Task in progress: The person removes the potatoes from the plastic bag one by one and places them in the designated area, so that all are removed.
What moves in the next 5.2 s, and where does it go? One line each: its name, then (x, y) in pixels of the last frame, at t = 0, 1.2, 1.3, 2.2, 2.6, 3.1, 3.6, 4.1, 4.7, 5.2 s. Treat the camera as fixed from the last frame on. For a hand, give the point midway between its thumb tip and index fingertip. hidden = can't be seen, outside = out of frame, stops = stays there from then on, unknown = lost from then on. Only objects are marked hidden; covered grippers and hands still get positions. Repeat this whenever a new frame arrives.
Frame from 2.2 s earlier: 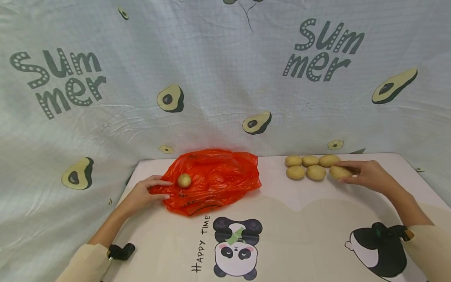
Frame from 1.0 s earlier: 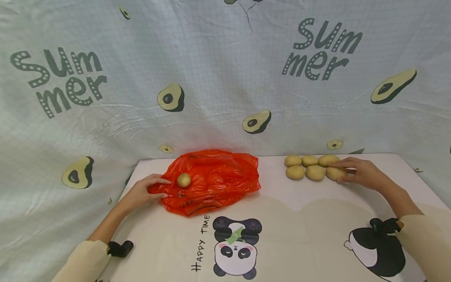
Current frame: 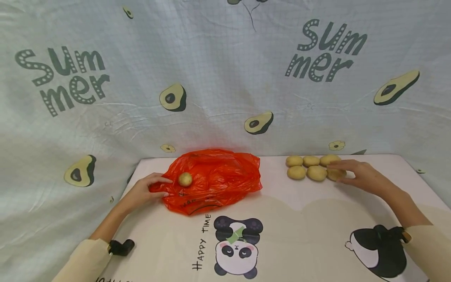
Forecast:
right hand: (329, 175) (282, 183) (279, 183) (246, 185) (229, 180) (214, 182) (198, 178) (187, 177) (184, 178) (182, 181)

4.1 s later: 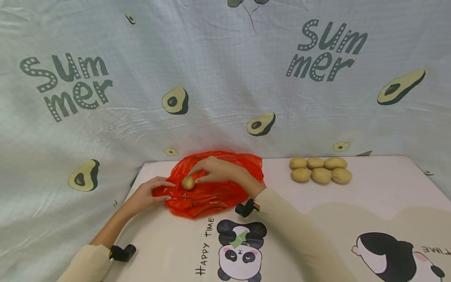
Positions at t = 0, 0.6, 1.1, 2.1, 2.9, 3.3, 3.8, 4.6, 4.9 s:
yellow potato: (188, 183) (188, 183) (189, 183) (205, 173) (246, 167) (268, 169) (292, 178) (312, 189) (313, 189)
right hand: (190, 180) (187, 181) (185, 184) (199, 178) (236, 172) (259, 172) (283, 181) (302, 191) (305, 191)

